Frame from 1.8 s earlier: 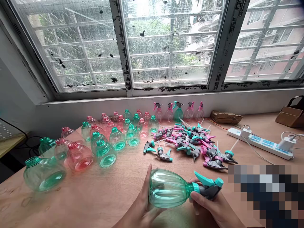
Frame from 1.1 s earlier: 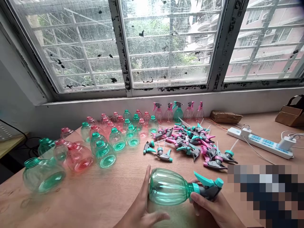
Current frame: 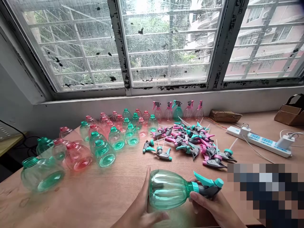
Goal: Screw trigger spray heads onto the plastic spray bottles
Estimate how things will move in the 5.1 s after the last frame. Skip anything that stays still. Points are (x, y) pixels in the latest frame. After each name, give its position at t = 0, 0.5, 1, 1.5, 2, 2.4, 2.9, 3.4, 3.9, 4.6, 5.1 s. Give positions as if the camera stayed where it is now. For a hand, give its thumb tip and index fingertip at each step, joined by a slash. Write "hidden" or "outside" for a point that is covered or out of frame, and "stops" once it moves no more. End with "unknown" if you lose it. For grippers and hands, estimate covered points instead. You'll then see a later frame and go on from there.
left hand: (166, 214)/(149, 167) (165, 212)/(149, 166) (162, 214)/(149, 167) (164, 208)/(149, 166) (163, 206)/(149, 165) (165, 206)/(151, 166) (164, 206)/(150, 166) (166, 210)/(150, 166) (165, 208)/(150, 166) (166, 214)/(149, 166) (165, 213)/(149, 166)

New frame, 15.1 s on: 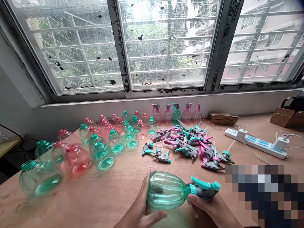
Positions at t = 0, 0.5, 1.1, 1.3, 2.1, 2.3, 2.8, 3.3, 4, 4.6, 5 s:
left hand: (163, 211)/(150, 169) (163, 213)/(149, 170) (160, 213)/(148, 170) (162, 213)/(149, 169) (164, 215)/(147, 169) (162, 213)/(149, 170) (165, 220)/(147, 170) (165, 217)/(148, 168) (163, 215)/(150, 170) (165, 213)/(151, 169) (163, 211)/(156, 170)

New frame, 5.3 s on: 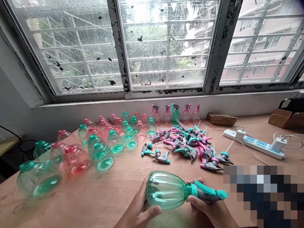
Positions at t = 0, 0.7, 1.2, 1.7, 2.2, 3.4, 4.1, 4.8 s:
green spray bottle: (167, 190) (166, 189) (167, 188) (167, 188) (169, 189) (170, 200) stops
left hand: (158, 206)/(156, 172) (159, 203)/(158, 173) (163, 211)/(146, 169) (163, 207)/(147, 168) (162, 204)/(149, 168) (160, 227)/(150, 176) (158, 226)/(153, 178) (159, 225)/(150, 175)
right hand: (188, 195)/(188, 188) (188, 195)/(187, 185) (189, 193)/(186, 185) (189, 193)/(187, 186) (191, 191)/(188, 185) (193, 199)/(188, 191) stops

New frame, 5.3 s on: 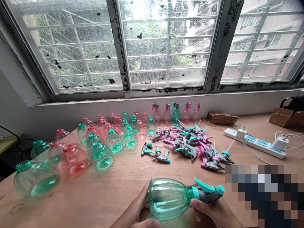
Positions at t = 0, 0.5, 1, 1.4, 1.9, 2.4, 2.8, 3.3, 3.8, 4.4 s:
left hand: (159, 222)/(158, 179) (160, 221)/(150, 174) (160, 221)/(151, 174) (155, 220)/(151, 176) (157, 226)/(151, 176) (158, 225)/(150, 175) (157, 224)/(148, 175) (158, 224)/(147, 174) (159, 223)/(148, 174) outside/(150, 175)
right hand: (192, 199)/(188, 188) (194, 196)/(190, 190) (194, 197)/(191, 193) (193, 198)/(189, 191) (193, 199)/(190, 191) (192, 202)/(187, 193) (192, 201)/(188, 193) (191, 202)/(186, 192) (192, 198)/(188, 196) (193, 200)/(187, 193)

